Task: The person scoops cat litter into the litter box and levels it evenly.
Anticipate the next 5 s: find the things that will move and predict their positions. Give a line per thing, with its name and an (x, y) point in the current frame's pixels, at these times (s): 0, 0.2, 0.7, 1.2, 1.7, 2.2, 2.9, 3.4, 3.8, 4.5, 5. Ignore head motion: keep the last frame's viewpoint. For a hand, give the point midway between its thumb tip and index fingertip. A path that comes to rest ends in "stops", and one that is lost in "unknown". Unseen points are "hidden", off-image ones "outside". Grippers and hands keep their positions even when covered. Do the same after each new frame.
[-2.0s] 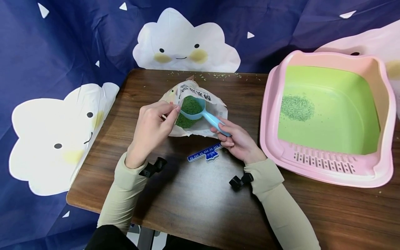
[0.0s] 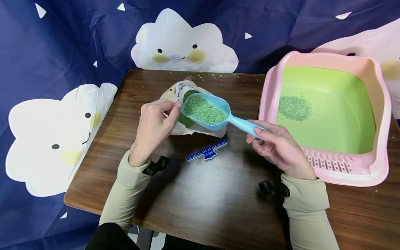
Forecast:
light blue plastic scoop: (217, 115) (222, 115) (230, 116) (245, 112) (270, 104) (301, 96) (327, 93) (341, 95) (346, 97) (349, 103) (350, 108)
right hand: (255, 126) (262, 127) (274, 129) (292, 126) (317, 125) (347, 124) (368, 124) (378, 125) (381, 128) stops

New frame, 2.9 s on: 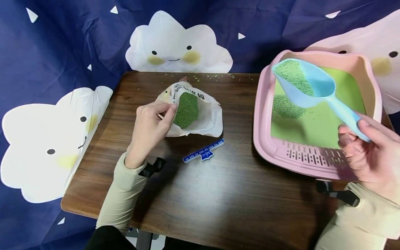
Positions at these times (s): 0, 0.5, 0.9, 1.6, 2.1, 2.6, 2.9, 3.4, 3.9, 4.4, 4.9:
light blue plastic scoop: (319, 91) (332, 92) (338, 95) (340, 100) (341, 105) (343, 109) (345, 110) (346, 113) (347, 113) (349, 114) (352, 115)
right hand: (359, 120) (369, 121) (372, 123) (370, 124) stops

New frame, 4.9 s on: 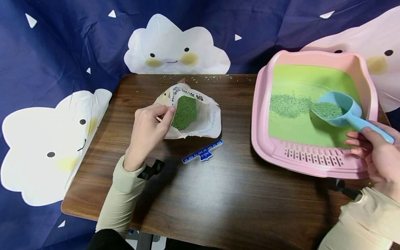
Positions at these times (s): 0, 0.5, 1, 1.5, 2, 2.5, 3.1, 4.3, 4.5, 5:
light blue plastic scoop: (348, 113) (348, 113) (348, 109) (349, 109) (351, 104) (349, 92) (299, 96) (215, 123) (214, 122) (208, 121)
right hand: (366, 125) (365, 125) (366, 123) (366, 123) (369, 120) (382, 116) (352, 115) (238, 125) (232, 124) (220, 122)

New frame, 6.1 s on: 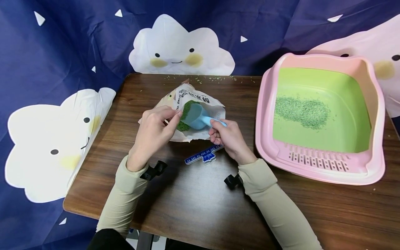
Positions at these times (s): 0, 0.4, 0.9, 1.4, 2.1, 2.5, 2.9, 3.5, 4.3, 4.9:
light blue plastic scoop: (201, 118) (197, 119) (196, 119) (193, 117) (190, 116) (190, 115) (192, 115) (194, 115) (196, 116) (201, 116)
right hand: (214, 125) (213, 123) (216, 124) (212, 127) (207, 126) (209, 124) (212, 124) (216, 124) (223, 124) (231, 123)

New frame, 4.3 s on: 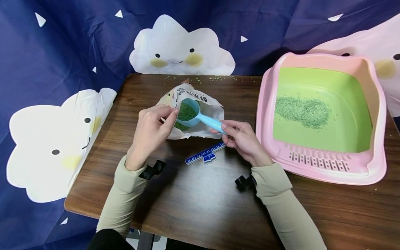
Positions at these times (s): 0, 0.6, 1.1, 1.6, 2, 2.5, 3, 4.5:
light blue plastic scoop: (196, 116) (201, 116) (204, 116) (209, 117) (213, 117) (221, 116) (231, 115) (288, 99)
right hand: (223, 124) (231, 124) (238, 124) (246, 124) (254, 124) (266, 122) (280, 121) (348, 117)

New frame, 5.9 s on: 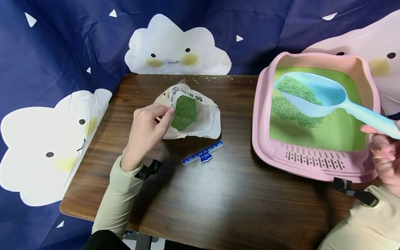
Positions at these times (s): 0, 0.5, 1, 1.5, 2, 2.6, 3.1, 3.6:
light blue plastic scoop: (329, 98) (335, 102) (331, 107) (326, 112) (317, 117) (311, 119) (309, 120) (312, 122)
right hand: (384, 126) (385, 135) (386, 129) (375, 132) (369, 133) (361, 131) (357, 131) (357, 132)

